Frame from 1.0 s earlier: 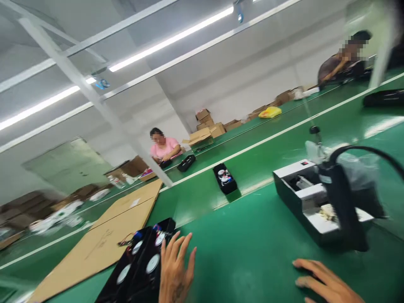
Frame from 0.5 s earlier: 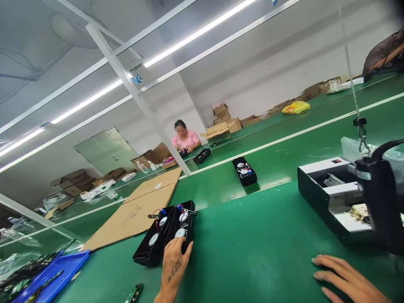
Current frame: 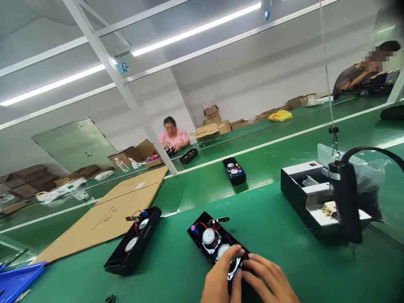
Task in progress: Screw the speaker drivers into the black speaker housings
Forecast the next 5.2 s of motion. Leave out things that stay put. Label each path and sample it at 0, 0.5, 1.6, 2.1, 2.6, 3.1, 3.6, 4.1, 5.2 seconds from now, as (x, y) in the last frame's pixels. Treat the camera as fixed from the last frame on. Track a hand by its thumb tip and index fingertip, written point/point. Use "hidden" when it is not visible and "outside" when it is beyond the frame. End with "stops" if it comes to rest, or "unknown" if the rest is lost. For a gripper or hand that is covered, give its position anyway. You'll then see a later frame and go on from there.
black speaker housing with two drivers: (218, 248) (253, 255) (266, 262) (267, 260) (260, 245) (260, 245) (259, 244) (260, 247) (279, 252)
black corded electric screwdriver: (346, 200) (346, 200) (346, 200) (346, 200) (346, 200) (346, 200) (346, 200) (346, 200) (373, 169)
left hand: (231, 268)/(235, 249) (226, 274)/(233, 264) (251, 283)/(254, 267) (255, 286)/(259, 279) (254, 256)/(240, 248) (254, 255)/(241, 249) (255, 256)/(242, 251) (257, 264)/(242, 257) (268, 278)/(265, 277)

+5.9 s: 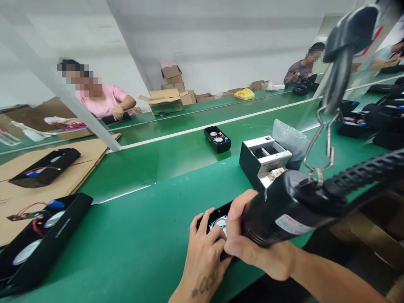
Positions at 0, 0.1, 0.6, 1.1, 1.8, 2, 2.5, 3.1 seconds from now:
black speaker housing with two drivers: (224, 229) (223, 230) (216, 228) (222, 231) (216, 231) (215, 231) (218, 224) (216, 232)
black corded electric screwdriver: (278, 210) (272, 207) (247, 220) (262, 204) (325, 167) (344, 168) (339, 143) (318, 190)
left hand: (228, 245)/(228, 242) (228, 244)/(230, 238) (229, 238)/(233, 219) (219, 245)/(218, 246) (232, 241)/(231, 230) (231, 238)/(230, 235) (232, 236)/(229, 231) (237, 235)/(232, 241)
right hand: (225, 245)/(236, 219) (220, 240)/(232, 218) (205, 252)/(227, 245) (232, 244)/(228, 208) (290, 169)/(288, 159) (301, 176)/(301, 163) (306, 139)/(313, 140) (276, 205)/(279, 191)

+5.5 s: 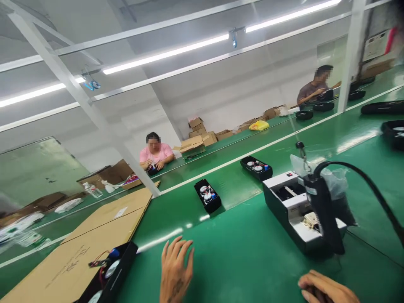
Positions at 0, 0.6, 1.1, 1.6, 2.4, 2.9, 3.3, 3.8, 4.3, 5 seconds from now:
black speaker housing with two drivers: (110, 276) (117, 288) outside (244, 302) outside outside (245, 296) (236, 297) (232, 293) outside
left hand: (188, 248)/(191, 241) outside/(128, 283) outside outside/(208, 262) outside outside outside outside outside outside

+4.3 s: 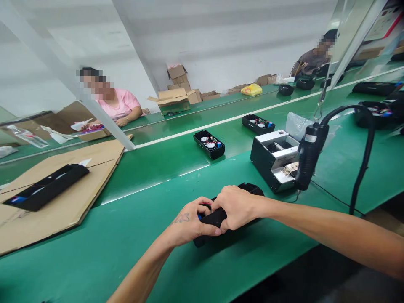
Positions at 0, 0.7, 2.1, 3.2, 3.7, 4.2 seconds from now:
black speaker housing with two drivers: (227, 215) (229, 219) (236, 227) (231, 228) (232, 224) (234, 219)
black corded electric screwdriver: (310, 157) (310, 157) (361, 156) (310, 196) (309, 192) (327, 134)
left hand: (222, 232)/(208, 229) (220, 245)/(217, 241) (223, 245)/(226, 245) (225, 244)/(228, 246) unknown
right hand: (222, 233)/(218, 220) (235, 216)/(226, 205) (308, 174)/(310, 152) (264, 214)/(271, 200) (283, 195)/(287, 179) (299, 148)/(307, 144)

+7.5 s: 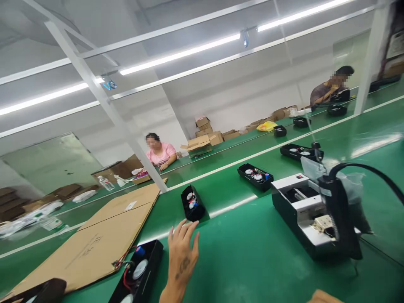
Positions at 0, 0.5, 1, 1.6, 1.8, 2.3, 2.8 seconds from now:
black speaker housing with two drivers: (137, 274) (132, 299) outside (265, 280) stops
left hand: (193, 231)/(197, 222) outside outside outside/(234, 290) outside/(231, 283) outside/(251, 291) outside/(264, 295)

